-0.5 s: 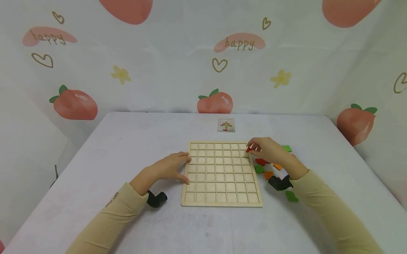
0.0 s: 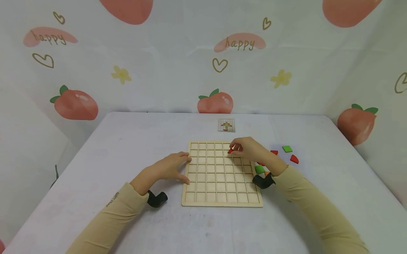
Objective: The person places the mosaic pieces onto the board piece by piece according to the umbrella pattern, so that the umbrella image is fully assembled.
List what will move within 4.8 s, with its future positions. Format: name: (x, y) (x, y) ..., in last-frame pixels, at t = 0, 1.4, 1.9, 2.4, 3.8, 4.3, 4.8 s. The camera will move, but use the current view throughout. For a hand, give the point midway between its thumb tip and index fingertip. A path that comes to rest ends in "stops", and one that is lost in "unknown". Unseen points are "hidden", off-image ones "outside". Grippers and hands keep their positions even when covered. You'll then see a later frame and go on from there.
red triangle tile: (231, 150) (219, 153) stops
red quarter-circle tile: (266, 160) (266, 160) (266, 160) hidden (265, 159) (259, 156) (237, 158)
right hand: (230, 153) (216, 155) (217, 155) (228, 148) (264, 162) (257, 158) (234, 161)

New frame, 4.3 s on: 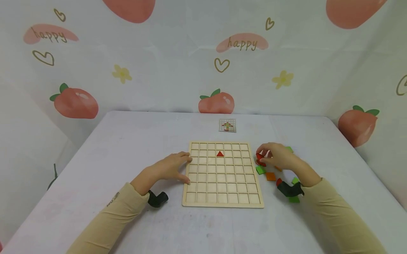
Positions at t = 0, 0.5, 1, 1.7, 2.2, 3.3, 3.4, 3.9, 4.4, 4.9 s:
red quarter-circle tile: (260, 157) (238, 159) (230, 159) stops
red quarter-circle tile: (275, 154) (275, 154) (275, 154) (275, 154) (275, 154) (276, 152) (275, 152) (275, 153) (262, 154) (244, 165)
right hand: (258, 159) (236, 162) (227, 162) (225, 162) (234, 158) (272, 154) (273, 155) (272, 156) (259, 156) (241, 169)

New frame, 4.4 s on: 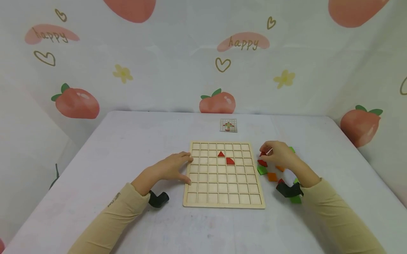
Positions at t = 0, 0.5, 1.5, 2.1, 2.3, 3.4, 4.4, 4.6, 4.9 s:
red quarter-circle tile: (263, 155) (245, 165) (239, 169) stops
green square tile: (262, 170) (262, 170) (262, 170) (262, 170) (261, 169) (255, 167) (232, 169) stops
right hand: (260, 156) (242, 169) (237, 171) (251, 164) (258, 170) (254, 170) (230, 172) stops

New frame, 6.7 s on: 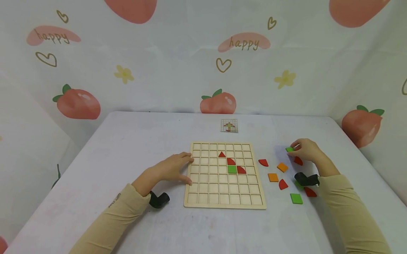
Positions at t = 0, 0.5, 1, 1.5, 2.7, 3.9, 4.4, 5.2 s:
green square tile: (290, 150) (278, 147) (251, 153) (234, 158) (222, 161) stops
orange square tile: (282, 167) (282, 167) (282, 167) (282, 167) (282, 167) (281, 167) (279, 165) (254, 163)
right hand: (291, 152) (277, 149) (249, 154) (233, 160) (220, 163) (278, 167) (278, 168) (251, 166)

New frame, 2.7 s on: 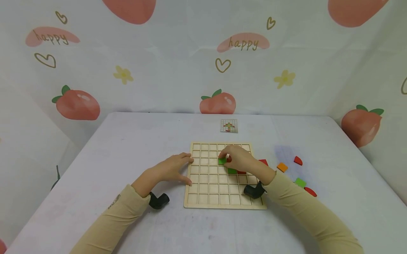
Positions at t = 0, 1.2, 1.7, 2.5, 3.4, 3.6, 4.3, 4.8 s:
orange square tile: (282, 167) (281, 167) (279, 165) (253, 163) (227, 168) (225, 169) stops
right hand: (220, 163) (278, 167) (278, 168) (251, 166) (224, 172) (222, 173) stops

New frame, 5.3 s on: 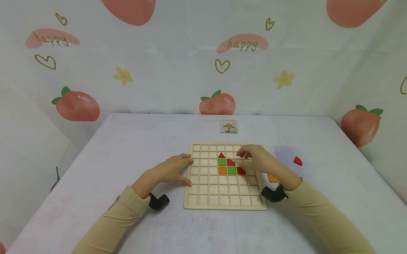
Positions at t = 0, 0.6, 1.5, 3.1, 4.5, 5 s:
green square tile: (300, 183) (300, 183) (298, 182) (246, 168) (213, 169) (213, 170)
right hand: (237, 162) (272, 160) (296, 185) (243, 172) (208, 172) (208, 172)

